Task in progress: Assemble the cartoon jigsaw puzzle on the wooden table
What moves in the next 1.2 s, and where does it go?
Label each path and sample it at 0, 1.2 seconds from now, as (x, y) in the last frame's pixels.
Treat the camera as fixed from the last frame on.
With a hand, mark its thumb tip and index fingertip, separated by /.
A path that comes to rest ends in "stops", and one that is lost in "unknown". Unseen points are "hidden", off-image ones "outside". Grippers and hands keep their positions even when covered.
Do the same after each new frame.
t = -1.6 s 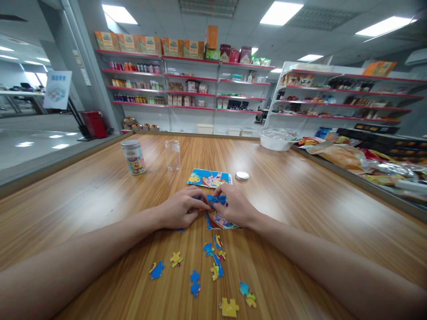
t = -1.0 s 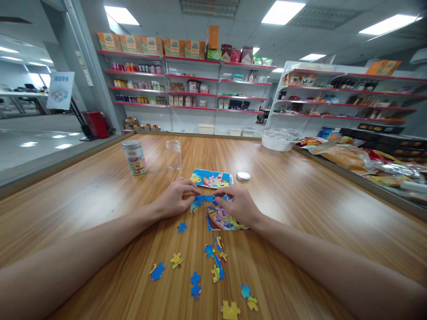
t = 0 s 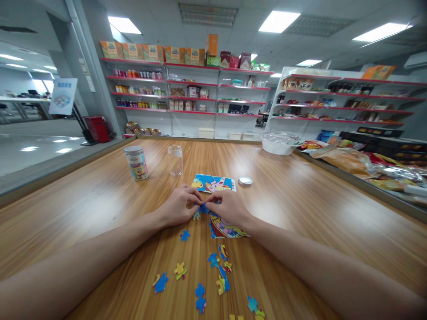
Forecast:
right hand: (206, 202)/(203, 203) (209, 210)/(209, 218)

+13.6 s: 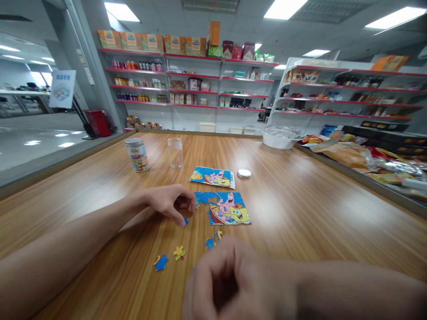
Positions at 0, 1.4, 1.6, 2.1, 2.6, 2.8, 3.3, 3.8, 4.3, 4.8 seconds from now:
left hand: (184, 227)/(191, 215) (202, 214)/(195, 208) (202, 212)/(208, 205) (203, 223)/(214, 213) (203, 223)/(214, 213) (204, 223)/(215, 212) (203, 226)/(215, 213) stops
right hand: (202, 277)/(209, 278) (209, 201)/(210, 206) (218, 190)/(217, 194) (216, 194)/(214, 197) (217, 194)/(217, 197) (221, 192)/(219, 195) (216, 192)/(214, 195) (214, 194)/(209, 197) stops

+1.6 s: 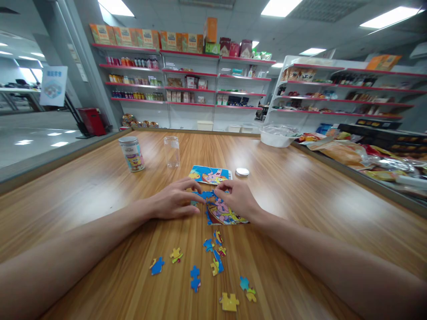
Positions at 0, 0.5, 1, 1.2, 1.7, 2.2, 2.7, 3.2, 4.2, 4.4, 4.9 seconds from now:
left hand: (200, 212)/(206, 204) (201, 224)/(212, 213) (202, 223)/(213, 212) (202, 223)/(213, 212) stops
right hand: (216, 189)/(215, 194) (214, 193)/(213, 196) (215, 193)/(216, 196) (219, 191)/(218, 194) (215, 191)/(212, 194) (212, 193)/(207, 196) (211, 194)/(206, 197) (213, 192)/(207, 194) (222, 197)/(208, 199) (223, 194)/(208, 194) (222, 196)/(209, 199)

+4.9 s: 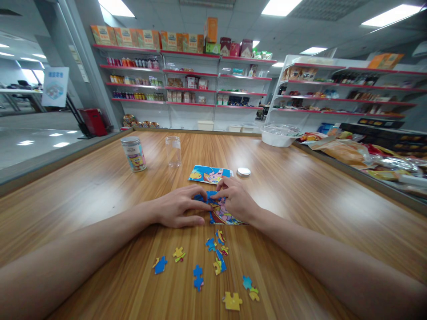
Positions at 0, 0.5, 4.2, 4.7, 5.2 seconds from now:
left hand: (204, 225)/(218, 211) (204, 226)/(218, 211) (192, 277)/(192, 285) (194, 281)/(193, 282) (199, 282)/(201, 283)

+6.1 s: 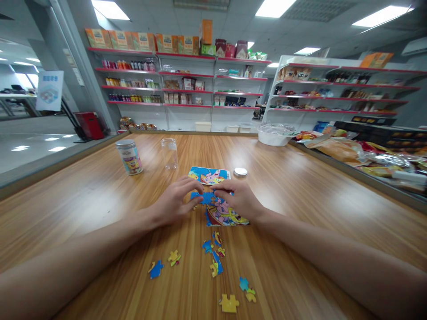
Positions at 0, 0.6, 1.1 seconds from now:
left hand: (203, 200)/(204, 199) (204, 212)/(212, 212) (205, 212)/(213, 212)

